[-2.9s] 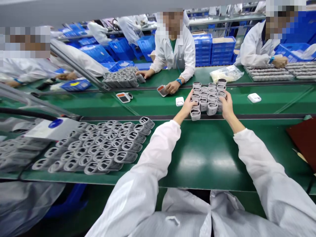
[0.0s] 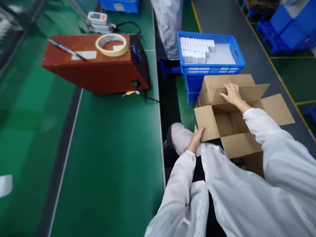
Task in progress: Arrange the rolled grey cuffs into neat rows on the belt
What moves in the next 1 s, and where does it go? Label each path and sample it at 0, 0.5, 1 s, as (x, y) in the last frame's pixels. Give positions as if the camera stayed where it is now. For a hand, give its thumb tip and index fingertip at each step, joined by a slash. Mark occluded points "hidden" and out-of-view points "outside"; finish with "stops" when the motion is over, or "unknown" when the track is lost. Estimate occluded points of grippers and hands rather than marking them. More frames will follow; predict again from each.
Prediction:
empty cardboard box: (237, 123) (244, 127) (240, 126)
left hand: (202, 126)/(196, 123) (227, 119)/(224, 108) (225, 116)/(220, 105)
right hand: (220, 95)/(223, 86) (256, 101)/(260, 92) (258, 127)/(256, 127)

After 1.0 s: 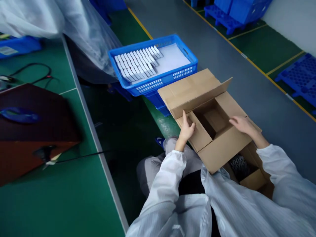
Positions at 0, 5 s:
empty cardboard box: (215, 126) (195, 68)
left hand: (195, 123)/(187, 113) (160, 98)/(158, 90)
right hand: (233, 119)/(233, 119) (245, 68)/(232, 64)

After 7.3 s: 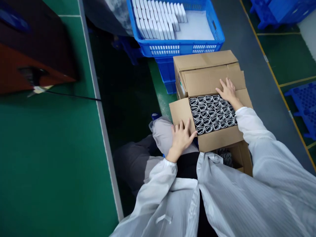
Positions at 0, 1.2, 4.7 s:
cardboard box full of grey cuffs: (213, 114) (220, 110) (204, 119)
left hand: (195, 130)/(188, 118) (197, 102)/(196, 89) (195, 101)/(198, 91)

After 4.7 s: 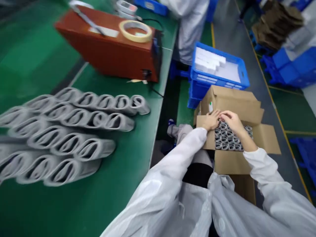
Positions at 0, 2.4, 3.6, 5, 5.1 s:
bunch of rolled grey cuffs: (67, 135) (79, 132) (40, 217) (69, 195) (71, 192)
left hand: (217, 121)/(222, 114) (119, 120)/(111, 100) (114, 147)/(106, 126) outside outside

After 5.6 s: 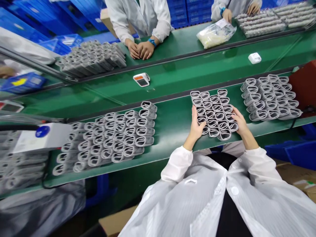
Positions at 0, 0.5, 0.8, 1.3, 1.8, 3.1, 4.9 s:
bunch of rolled grey cuffs: (214, 114) (217, 110) (216, 110) (209, 112) (208, 111) (208, 111) (215, 116)
left hand: (203, 120)/(193, 105) (214, 116)/(201, 103) (217, 116)/(205, 104) (205, 115)/(200, 106) (190, 110)/(193, 113) (212, 116)/(207, 105) (193, 100)/(187, 92)
right hand: (230, 115)/(228, 105) (232, 109)/(229, 100) (231, 110)/(229, 101) (229, 111)/(226, 103) (233, 111)/(229, 103) (232, 114)/(233, 104) (222, 98)/(224, 87)

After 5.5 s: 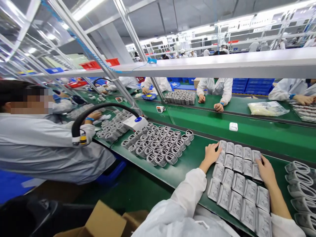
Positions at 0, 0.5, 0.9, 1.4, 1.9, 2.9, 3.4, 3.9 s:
bunch of rolled grey cuffs: (238, 181) (235, 177) stops

